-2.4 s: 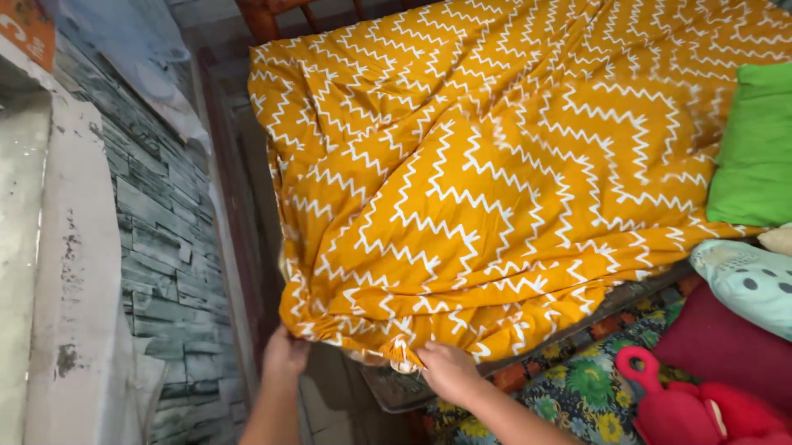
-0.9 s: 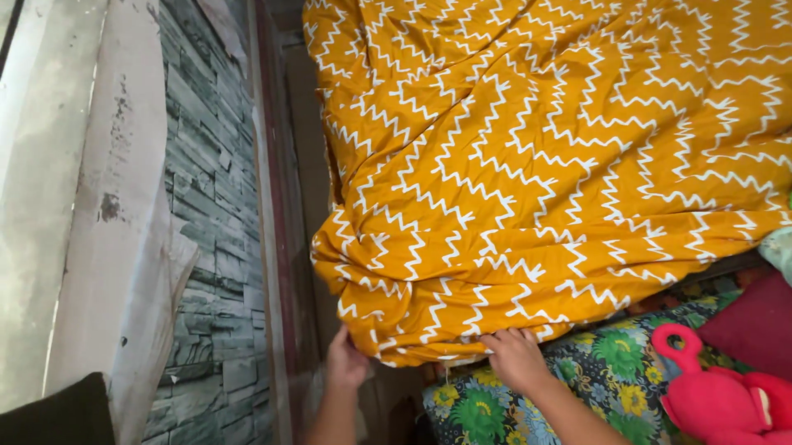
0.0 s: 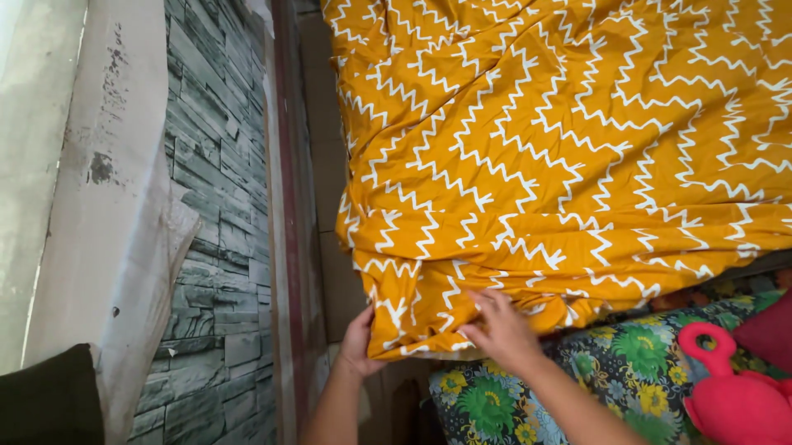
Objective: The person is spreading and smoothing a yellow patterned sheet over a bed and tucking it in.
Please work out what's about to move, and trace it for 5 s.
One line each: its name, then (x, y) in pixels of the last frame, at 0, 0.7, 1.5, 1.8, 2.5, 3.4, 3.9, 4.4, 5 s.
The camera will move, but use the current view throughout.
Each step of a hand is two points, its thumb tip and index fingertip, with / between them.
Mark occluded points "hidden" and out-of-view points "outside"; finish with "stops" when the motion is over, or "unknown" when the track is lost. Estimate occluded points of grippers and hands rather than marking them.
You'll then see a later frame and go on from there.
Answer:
yellow sheet with white zigzag pattern: (544, 148) (554, 128) (565, 147) (571, 150) (569, 155) (567, 159) (560, 153) (557, 148) (557, 148)
left hand: (375, 303)/(404, 301) (389, 299)/(399, 286) (400, 325)/(405, 317) (388, 320)/(386, 319) (395, 318)/(400, 316) (382, 321)/(378, 327) (390, 325)/(393, 322) (405, 261)/(386, 244) (404, 234)/(392, 225)
right hand: (463, 321)/(475, 295) (454, 249)/(448, 251) (465, 289)/(458, 273) (484, 302)/(480, 292) (522, 365)/(515, 357) (530, 340)/(522, 346) (539, 329)/(547, 337) (531, 289)/(531, 285) (569, 285)/(578, 273)

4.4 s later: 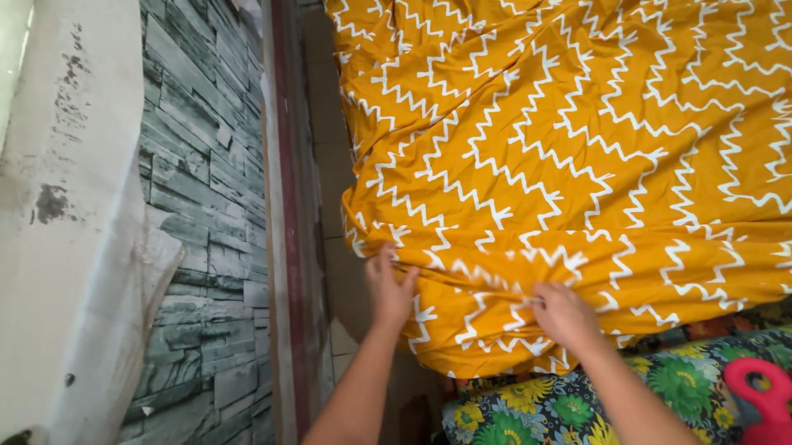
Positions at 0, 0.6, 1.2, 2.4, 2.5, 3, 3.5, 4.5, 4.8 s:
yellow sheet with white zigzag pattern: (563, 155) (562, 154) (583, 178) (584, 170) (589, 170) (593, 172) (598, 156) (645, 95) (636, 83)
left hand: (405, 268)/(386, 250) (405, 240)/(393, 231) (372, 302)/(366, 307) (446, 261)/(444, 256) (444, 260)/(443, 256) (434, 250)/(420, 239) (437, 261)/(430, 239) (461, 117)/(467, 96) (468, 97)/(467, 90)
right hand: (535, 298)/(535, 293) (574, 294)/(583, 281) (622, 353)/(637, 354) (655, 322)/(655, 318) (664, 333)/(667, 333) (611, 327)/(632, 308) (615, 322)/(622, 306) (587, 228)/(588, 211) (601, 214)/(603, 200)

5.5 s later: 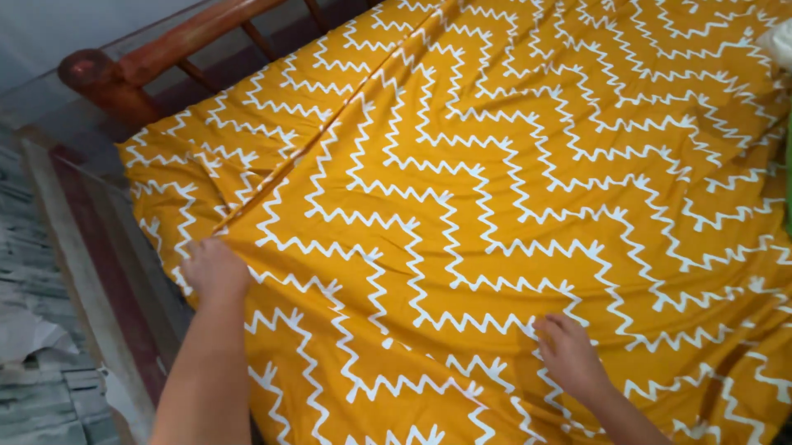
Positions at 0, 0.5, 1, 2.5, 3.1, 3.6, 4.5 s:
yellow sheet with white zigzag pattern: (483, 216) (472, 217) (473, 220) (484, 241) (486, 258) (503, 307) (491, 349)
left hand: (227, 254)/(213, 244) (239, 251)/(225, 240) (259, 235)/(250, 230) (458, 369)/(448, 350) outside/(490, 394) outside outside
right hand: (543, 342)/(540, 325) (548, 345)/(546, 332) (550, 355)/(558, 352) (621, 417)/(634, 395) outside outside outside

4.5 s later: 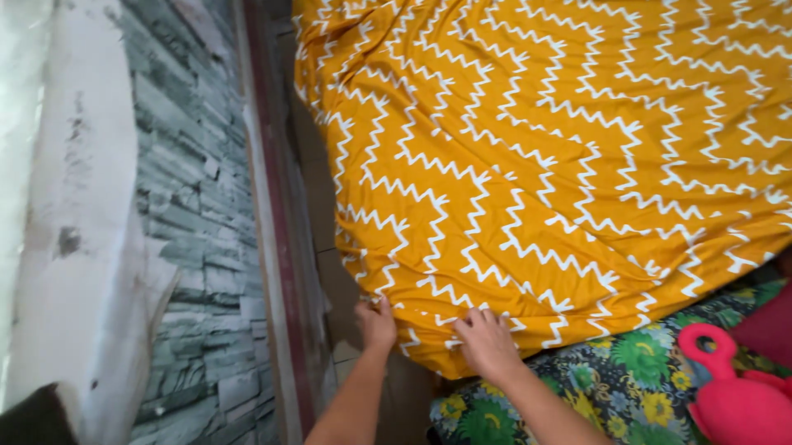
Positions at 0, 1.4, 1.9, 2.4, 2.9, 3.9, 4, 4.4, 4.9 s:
yellow sheet with white zigzag pattern: (538, 142) (523, 177) (514, 183) (516, 188) (512, 182) (505, 187) (506, 184) (515, 180) (521, 171)
left hand: (385, 298)/(368, 303) (383, 335)/(384, 329) (361, 311)/(359, 309) (351, 292)/(380, 289) (352, 292)/(378, 269) (388, 231)/(363, 213) (415, 250)/(405, 224) (424, 256)/(428, 248) (420, 298)/(411, 265)
right hand: (463, 345)/(455, 326) (465, 356)/(458, 351) (462, 344)/(463, 334) (472, 331)/(463, 332) (514, 282)/(481, 259) (594, 249)/(627, 226) (557, 268)/(562, 238) (539, 274)/(543, 264) (459, 326)/(444, 299)

